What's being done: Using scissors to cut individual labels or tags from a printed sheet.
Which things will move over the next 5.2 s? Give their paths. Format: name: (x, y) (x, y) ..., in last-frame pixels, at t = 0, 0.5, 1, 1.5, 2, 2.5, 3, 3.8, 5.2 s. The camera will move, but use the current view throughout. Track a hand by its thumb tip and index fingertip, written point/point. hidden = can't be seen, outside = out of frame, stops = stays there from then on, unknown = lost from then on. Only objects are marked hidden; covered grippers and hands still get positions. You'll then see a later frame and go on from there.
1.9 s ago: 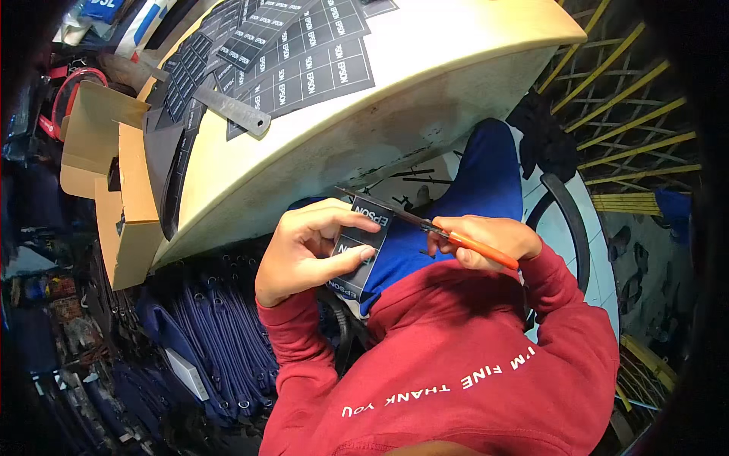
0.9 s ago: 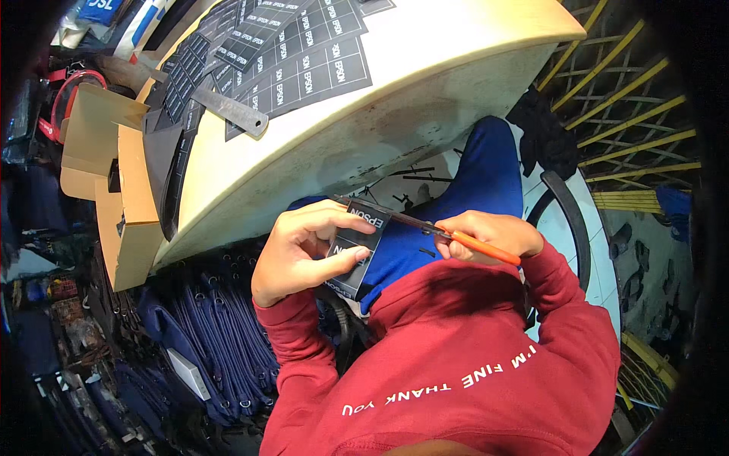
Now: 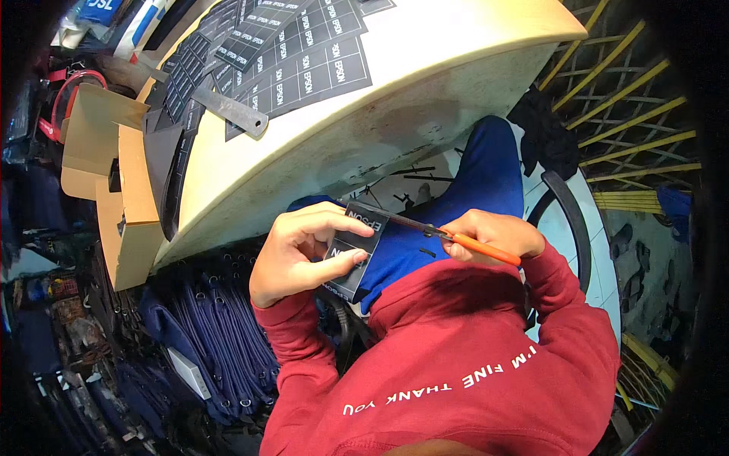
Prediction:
orange-handled scissors: (442, 234) (444, 237) (441, 231) (460, 206) (459, 227) (455, 228) (455, 228) (452, 229) (450, 232)
black EPSON label strip: (353, 251) (351, 251) (350, 247) (346, 201) (357, 222) (369, 236) (370, 236) (370, 239) (371, 243)
left hand: (360, 261)/(366, 230) (361, 262)/(365, 231) (355, 259)/(361, 229) (355, 226)/(349, 184) (368, 245)/(358, 187) (371, 265)/(375, 208) (373, 264)/(378, 209) (372, 267)/(379, 213) (372, 269)/(381, 217)
right hand: (443, 256)/(458, 254) (443, 257)/(463, 258) (440, 255)/(465, 253) (464, 226)/(465, 234) (468, 259)/(466, 243) (457, 255)/(464, 245) (457, 255)/(461, 246) (455, 257)/(463, 247) (450, 255)/(463, 251)

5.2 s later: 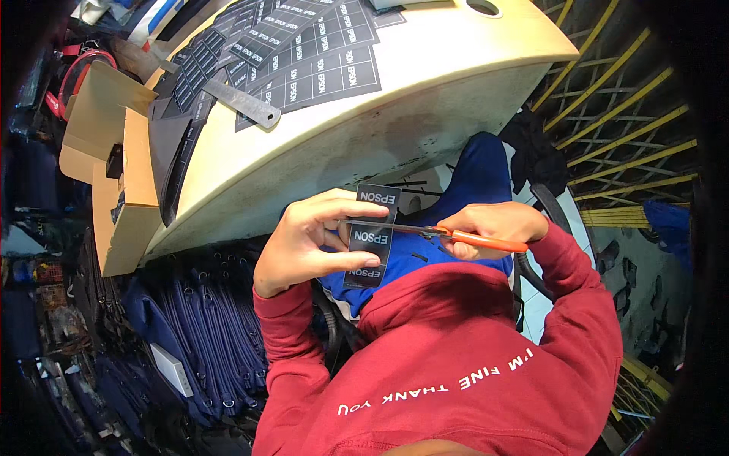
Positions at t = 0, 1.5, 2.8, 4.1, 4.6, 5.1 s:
orange-handled scissors: (444, 233) (442, 232) (466, 229) (405, 158) (455, 236) (445, 234)
black EPSON label strip: (371, 236) (366, 246) (385, 33) (326, 210) (340, 242) (356, 246)
single black EPSON label: hidden (374, 203) outside hidden hidden hidden
left hand: (371, 262)/(383, 211) (366, 263)/(377, 212) outside (337, 216)/(311, 160) (341, 259)/(338, 193) (360, 267)/(365, 202)
right hand: (445, 254)/(456, 252) (443, 254)/(465, 251) (464, 243)/(480, 255) (397, 207)/(388, 189) (465, 273)/(455, 248) (450, 264)/(458, 258)

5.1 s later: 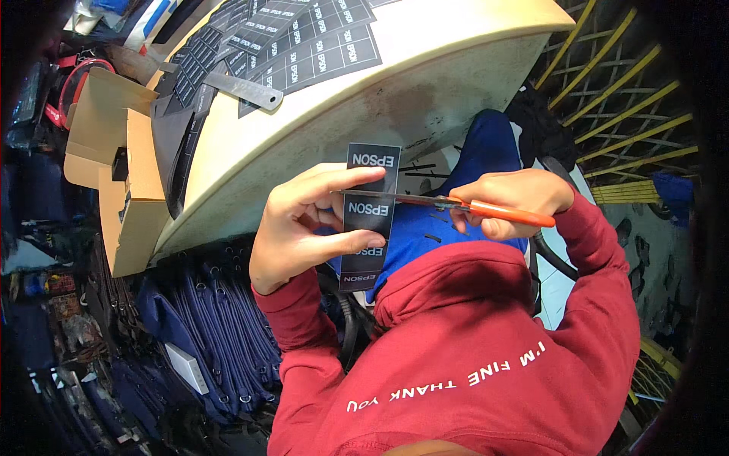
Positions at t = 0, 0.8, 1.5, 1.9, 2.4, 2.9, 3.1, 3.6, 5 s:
orange-handled scissors: (459, 204) (459, 203) (458, 209) (457, 210) (460, 209) (460, 210) (460, 210) (460, 205) outside
black EPSON label strip: (368, 219) (371, 217) (372, 220) (370, 221) (371, 222) (370, 224) (370, 227) (364, 247) (367, 201)
left hand: (374, 241)/(375, 172) (375, 240)/(379, 174) (377, 244)/(382, 176) (380, 248)/(379, 174) (379, 248)/(378, 173) (376, 249)/(378, 174) (378, 251)/(380, 176) (372, 251)/(371, 172) (368, 189)/(317, 152)
right hand: (466, 234)/(474, 229) (472, 234)/(474, 226) (463, 233)/(483, 230) (460, 235)/(483, 232) (465, 233)/(484, 228) (466, 236)/(487, 227) (462, 234)/(495, 229) (467, 234)/(496, 218) outside

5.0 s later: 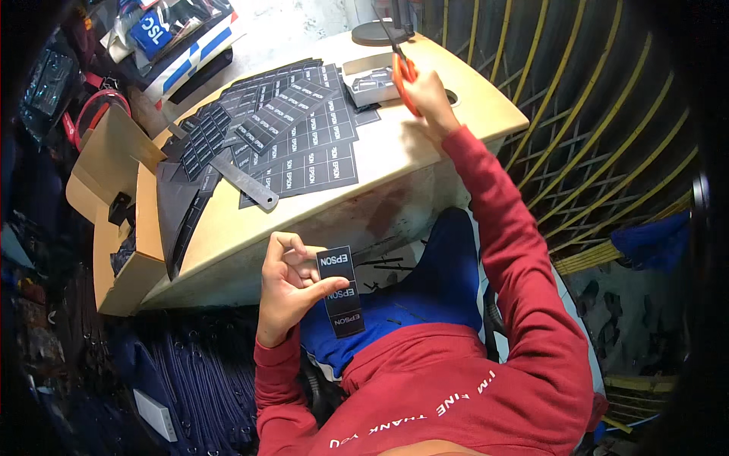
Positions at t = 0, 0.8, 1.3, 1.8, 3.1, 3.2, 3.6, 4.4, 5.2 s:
orange-handled scissors: (400, 59) (387, 223) (416, 254) (427, 284) stops
black EPSON label strip: (339, 292) (342, 256) (324, 261) (347, 293) (352, 299) (352, 299) (352, 300) (350, 302) (346, 318)
left hand: (340, 282)/(304, 250) (351, 263)/(340, 229) (330, 273)/(312, 228) (348, 307)/(350, 261) (353, 320)/(355, 269) stops
right hand: (392, 73)/(398, 82) (354, 248)/(356, 243) (410, 278)/(406, 260) (435, 308)/(434, 301) (427, 308)/(439, 305) stops

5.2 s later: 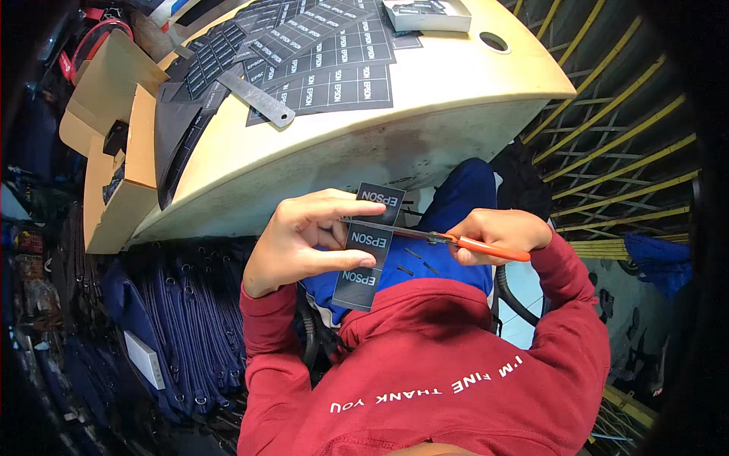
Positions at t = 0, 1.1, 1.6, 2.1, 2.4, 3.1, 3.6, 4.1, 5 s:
orange-handled scissors: (449, 238) (470, 223) (472, 238) (462, 234) (466, 235) (543, 91) (500, 59) (493, 61) (481, 49)
black EPSON label strip: (362, 264) (398, 63) (405, 23) (402, 6) (402, 12) (500, 86) (485, 71) (480, 72) (491, 59)
single black EPSON label: (378, 203) (392, 23) outside outside outside outside outside hidden hidden
left hand: (368, 271)/(377, 209) (408, 62)/(404, 29) (414, 13)/outside (409, 7)/outside (410, 14)/outside (514, 75)/(511, 66) outside outside (422, 8)/outside
right hand: (451, 262)/(462, 263) (471, 240)/(479, 249) (467, 254)/(469, 266) (459, 246)/(462, 264) (464, 244)/(462, 264) (508, 94)/(506, 91) (498, 75)/(504, 77) (491, 79)/(500, 74) (481, 73)/(489, 65)

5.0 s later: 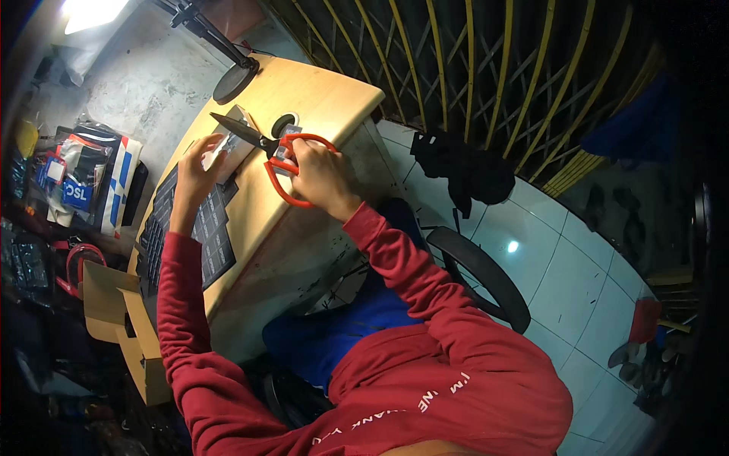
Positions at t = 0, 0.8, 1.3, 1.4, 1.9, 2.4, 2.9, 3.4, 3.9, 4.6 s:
orange-handled scissors: (275, 148) (270, 243) (282, 284) (285, 285) (315, 305) (311, 304) (302, 309) stops
black EPSON label strip: (289, 146) (263, 265) (264, 297) (247, 302) (228, 330) (249, 330) stops
left hand: (223, 153)/(220, 136) (241, 278)/(241, 259) (279, 312)/(256, 287) (269, 317)/(239, 291) (248, 349)/(213, 315) (266, 360)/(242, 320) stops
right hand: (291, 165)/(291, 153) (277, 266)/(276, 254) (297, 310)/(285, 293) (294, 317)/(282, 286) (323, 337)/(327, 307) (313, 328)/(340, 313) (305, 332)/(333, 316) stops

